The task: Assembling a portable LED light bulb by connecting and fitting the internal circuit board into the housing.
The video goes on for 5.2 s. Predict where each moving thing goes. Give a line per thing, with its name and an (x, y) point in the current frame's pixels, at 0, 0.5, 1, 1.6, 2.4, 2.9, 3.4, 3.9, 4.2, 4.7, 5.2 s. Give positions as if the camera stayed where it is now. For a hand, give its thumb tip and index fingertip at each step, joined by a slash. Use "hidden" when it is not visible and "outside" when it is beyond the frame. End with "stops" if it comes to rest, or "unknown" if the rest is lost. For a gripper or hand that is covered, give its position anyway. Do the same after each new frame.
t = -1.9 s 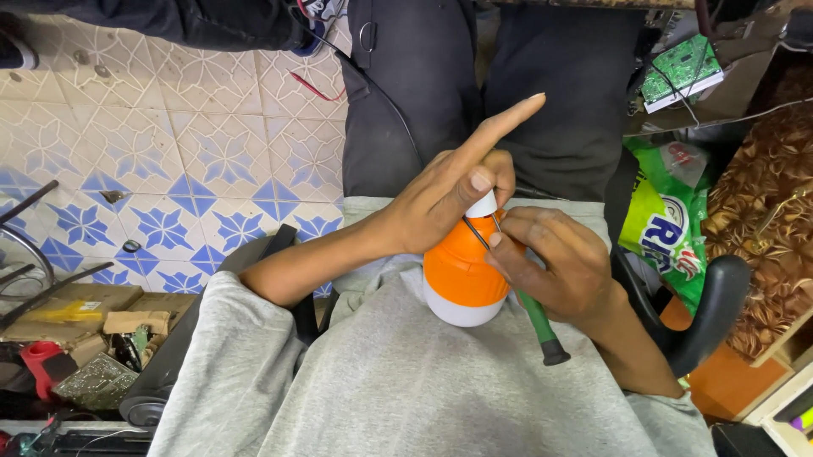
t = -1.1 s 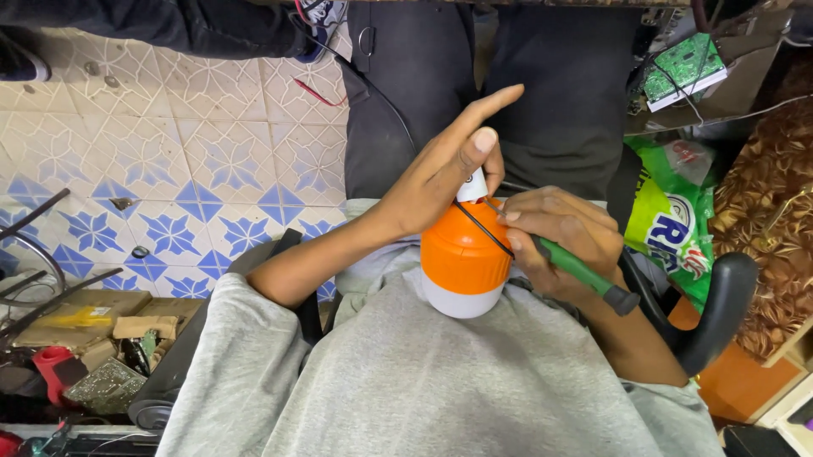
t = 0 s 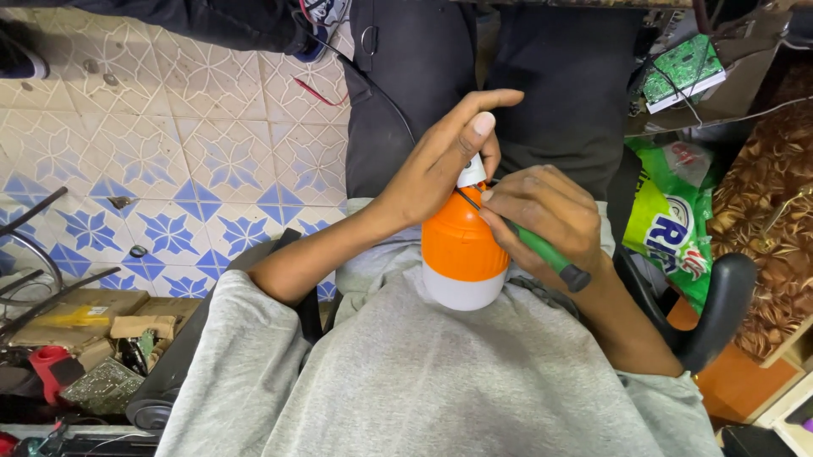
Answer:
orange and white LED bulb: (465, 239) (473, 201) (491, 202) (494, 207) (500, 207) (499, 216) (498, 216) (496, 219) (496, 215) (493, 213) (492, 194)
green-handled screwdriver: (530, 240) (535, 245) (550, 251) (545, 248) (567, 271) (586, 246) (584, 239) (574, 246) (572, 246) (570, 235) (606, 239)
left hand: (487, 120)/(524, 98) (458, 113)/(502, 86) (489, 139)/(533, 134) (487, 135)/(541, 123) (502, 174)/(546, 130) (504, 181)/(552, 136) (508, 177)/(551, 137) (506, 178)/(550, 145) (506, 175)/(551, 139) (503, 168)/(547, 134) (487, 126)/(533, 114)
right hand: (477, 208)/(484, 203) (498, 193)/(479, 194) (536, 254)/(505, 201) (523, 228)/(491, 213) (538, 256)/(515, 238) (564, 218)/(543, 203) (547, 218)/(530, 207) (533, 220)/(507, 222) (535, 223)/(506, 214) (535, 213)/(508, 207) (589, 215)/(526, 198)

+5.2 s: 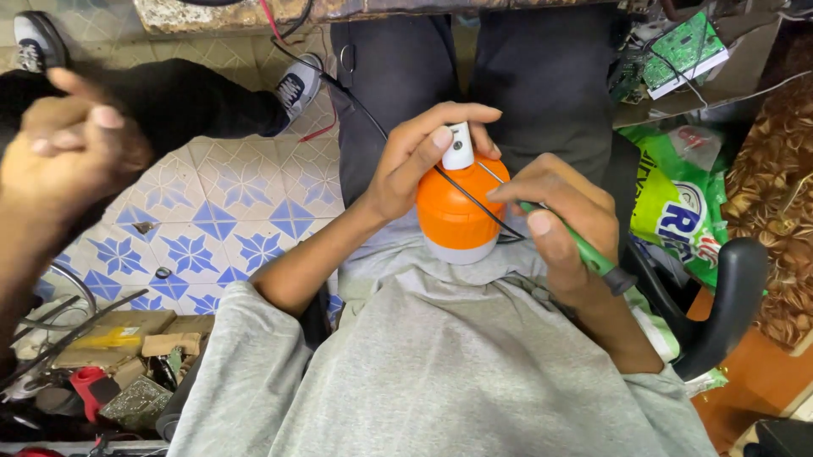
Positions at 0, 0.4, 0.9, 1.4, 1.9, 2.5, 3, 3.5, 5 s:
green-handled screwdriver: (565, 235) (536, 211) (512, 174) (509, 229) (516, 246) (532, 266) (558, 213) (567, 211) (561, 184)
left hand: (446, 133)/(495, 118) (438, 115)/(482, 97) (435, 106)/(474, 90) (449, 133)/(495, 115) (457, 160)/(504, 138) (451, 158)/(512, 144) (442, 150)/(502, 141) (447, 151)/(501, 142) (443, 126)/(495, 114)
right hand: (540, 213)/(491, 199) (504, 184)/(493, 175) (473, 151)/(461, 153) (475, 196)/(454, 196) (490, 215)/(461, 220) (503, 245)/(485, 242) (508, 189)/(500, 179) (501, 196)/(489, 188) (498, 172)/(491, 170)

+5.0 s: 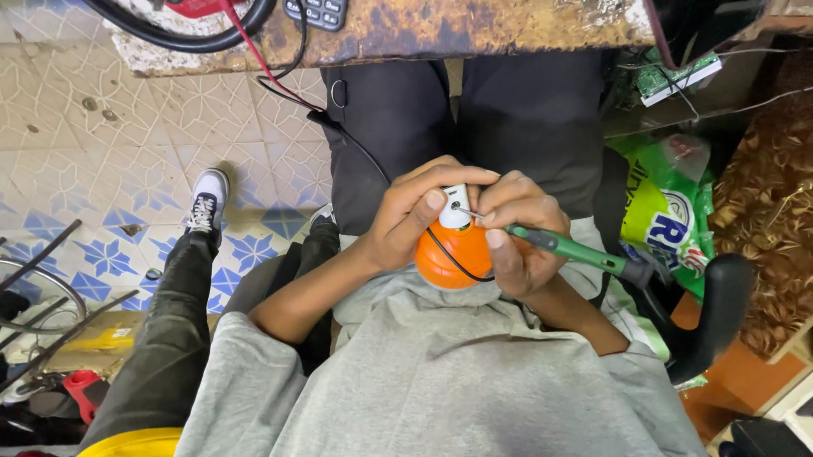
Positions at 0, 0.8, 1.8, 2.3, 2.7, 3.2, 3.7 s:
green-handled screwdriver: (556, 244) (546, 254) (547, 258) (547, 260) (545, 261) stops
left hand: (438, 187)/(491, 171) (438, 193)/(491, 178) (439, 195)/(490, 180) (442, 199)/(493, 182) (444, 198)/(494, 181) (442, 201)/(495, 183) (444, 207)/(492, 186)
right hand: (494, 229)/(486, 223) (490, 237)/(481, 232) (489, 238)/(479, 235) stops

